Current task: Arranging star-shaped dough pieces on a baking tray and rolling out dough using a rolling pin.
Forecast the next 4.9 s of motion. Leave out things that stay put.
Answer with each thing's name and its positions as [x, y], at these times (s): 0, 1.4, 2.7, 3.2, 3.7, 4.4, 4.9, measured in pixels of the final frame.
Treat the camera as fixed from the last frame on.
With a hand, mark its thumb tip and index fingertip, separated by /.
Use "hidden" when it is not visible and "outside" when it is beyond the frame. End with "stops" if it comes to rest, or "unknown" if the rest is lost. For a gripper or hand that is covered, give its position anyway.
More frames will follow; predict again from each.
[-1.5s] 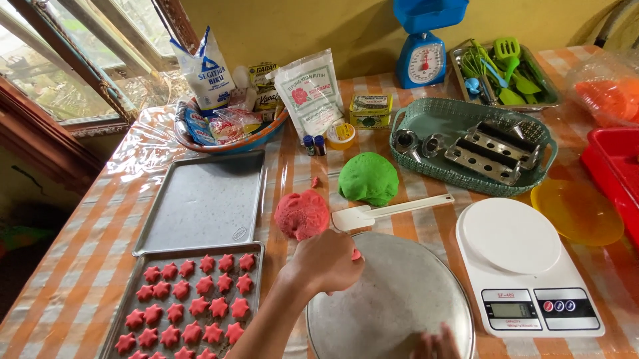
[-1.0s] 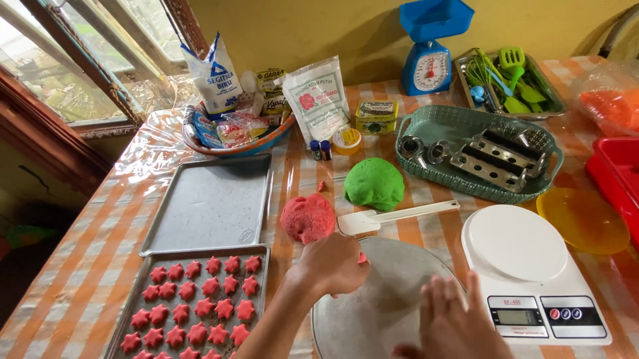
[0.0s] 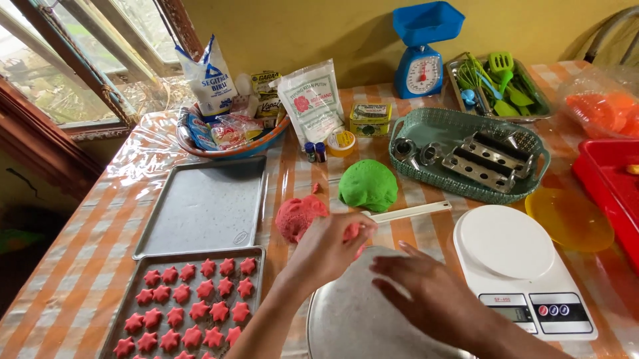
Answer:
small piece of red dough: [352, 235] [351, 269] [375, 255] [370, 263] [364, 273] [389, 272] [406, 271]
left hand: [366, 234]/[373, 233] [331, 193]/[371, 216] [366, 210]/[375, 255] [333, 222]/[367, 198] [390, 242]/[401, 211] [410, 266]/[414, 257] [416, 274]/[392, 200]
right hand: [375, 289]/[369, 270] [350, 284]/[352, 265] [399, 237]/[388, 216] [365, 269]/[351, 246] [366, 267]/[354, 216] [423, 211]/[365, 213] [415, 253]/[409, 275]

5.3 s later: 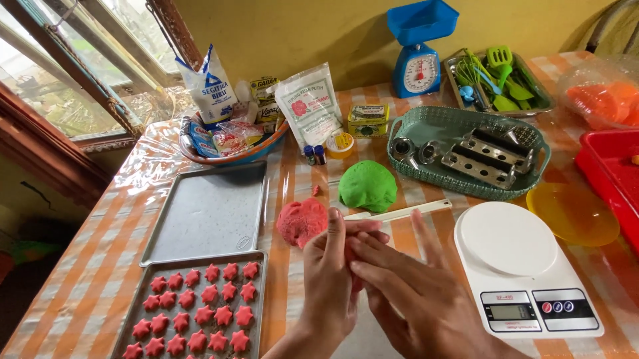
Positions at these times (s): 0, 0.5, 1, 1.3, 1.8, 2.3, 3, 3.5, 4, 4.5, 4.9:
small piece of red dough: [352, 261] [418, 254] [360, 249] [365, 269] [427, 266] [351, 244] [420, 245] [361, 255] [384, 262] [410, 270] [369, 262]
left hand: [334, 210]/[374, 229] [454, 323]/[417, 229] [341, 217]/[380, 206] [352, 225]/[371, 255] [452, 306]/[411, 206] [337, 216]/[374, 208] [435, 298]/[407, 203] [337, 215]/[375, 205] [448, 312]/[416, 227] [349, 225]/[394, 218] [344, 214]/[383, 246]
right hand: [370, 285]/[354, 260] [418, 202]/[374, 228] [372, 309]/[364, 235] [409, 242]/[379, 215] [423, 194]/[396, 229] [356, 344]/[349, 265] [426, 194]/[386, 228] [364, 315]/[358, 239] [419, 199]/[375, 216] [400, 278]/[398, 267] [418, 223]/[389, 215]

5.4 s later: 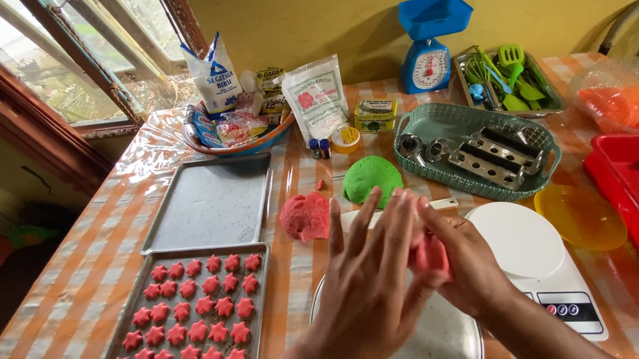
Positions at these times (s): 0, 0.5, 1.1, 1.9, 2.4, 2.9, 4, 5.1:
small piece of red dough: [429, 255] [373, 302] [380, 326] [406, 300] [431, 275] hidden [384, 297] [408, 302]
left hand: [438, 270]/[410, 200] [339, 302]/[338, 259] [326, 285]/[334, 271] [443, 283]/[436, 239] [426, 277]/[413, 220] [439, 343]/[422, 245] [361, 253]/[365, 197] [390, 280]/[386, 221]
right hand: [422, 202]/[407, 241] [370, 324]/[362, 308] [393, 356]/[349, 315] [437, 204]/[352, 230] [446, 226]/[373, 200] [429, 311]/[401, 261] [413, 325]/[383, 231] [423, 280]/[404, 204]

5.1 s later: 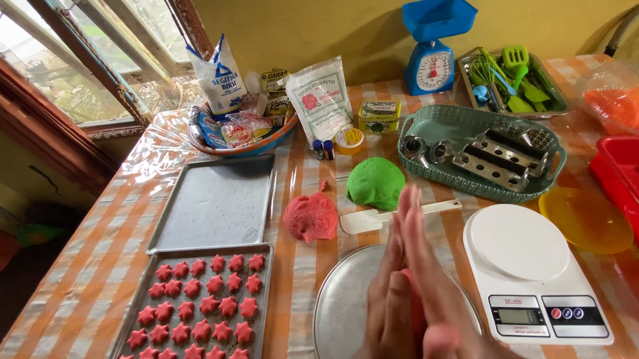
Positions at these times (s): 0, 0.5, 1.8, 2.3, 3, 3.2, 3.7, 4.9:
small piece of red dough: [413, 297] hidden [390, 309] [381, 279] [394, 294] [393, 297] [397, 305] [393, 306]
left hand: [396, 275]/[391, 218] [373, 256]/[378, 205] [363, 258]/[373, 204] [346, 228]/[353, 190] [388, 268]/[365, 268] [387, 315]/[355, 301] [363, 304]/[366, 305] [517, 345]/[542, 301]
right hand: [429, 274]/[409, 202] [427, 347]/[395, 238] [397, 326]/[387, 244] [401, 288]/[371, 230] [399, 310]/[387, 291] [392, 310]/[390, 299] [402, 304]/[403, 308] outside

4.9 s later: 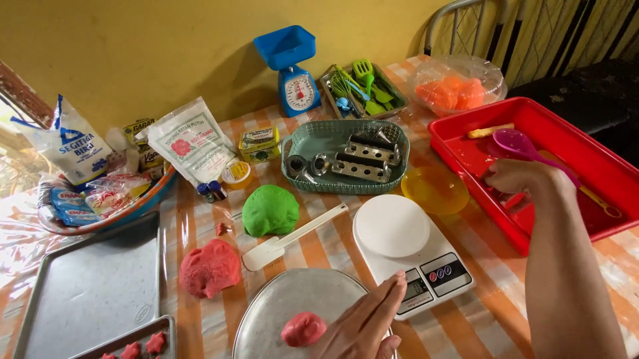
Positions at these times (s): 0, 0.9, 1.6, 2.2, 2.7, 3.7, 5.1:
metal rolling pin: hidden [315, 269] [297, 326] [299, 343] [300, 335] [302, 322] [304, 335]
left hand: [394, 332]/[403, 284] [275, 293]/[274, 263] [268, 344]/[258, 317] outside/[255, 355] [274, 356]/[262, 342] [274, 345]/[257, 337] outside/[264, 330]
right hand: [494, 186]/[484, 190] [320, 288]/[321, 275] [334, 322]/[312, 306] [336, 335]/[329, 323] [332, 333]/[319, 319] [349, 313]/[325, 302] [343, 330]/[327, 313]

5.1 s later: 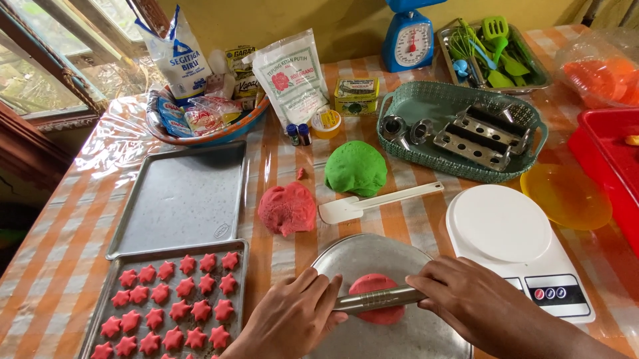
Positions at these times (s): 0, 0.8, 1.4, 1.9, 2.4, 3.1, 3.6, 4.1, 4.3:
metal rolling pin: [377, 299] [375, 284] [372, 277] [372, 266] [378, 308] [377, 300] [373, 286] [373, 284] [371, 276]
left hand: [347, 315]/[338, 281] [340, 295]/[333, 277] [333, 289]/[330, 278] [334, 282]/[329, 261] [349, 322]/[334, 308] [353, 322]/[332, 293] [342, 300]/[330, 282] [338, 295]/[331, 279] [335, 289]/[330, 269]
right hand: [420, 309]/[405, 286] [419, 292]/[409, 274] [418, 285]/[412, 276] [427, 275]/[400, 254] [431, 313]/[423, 302] [428, 311]/[411, 283] [425, 296]/[409, 275] [422, 291]/[417, 281] [420, 282]/[408, 263]

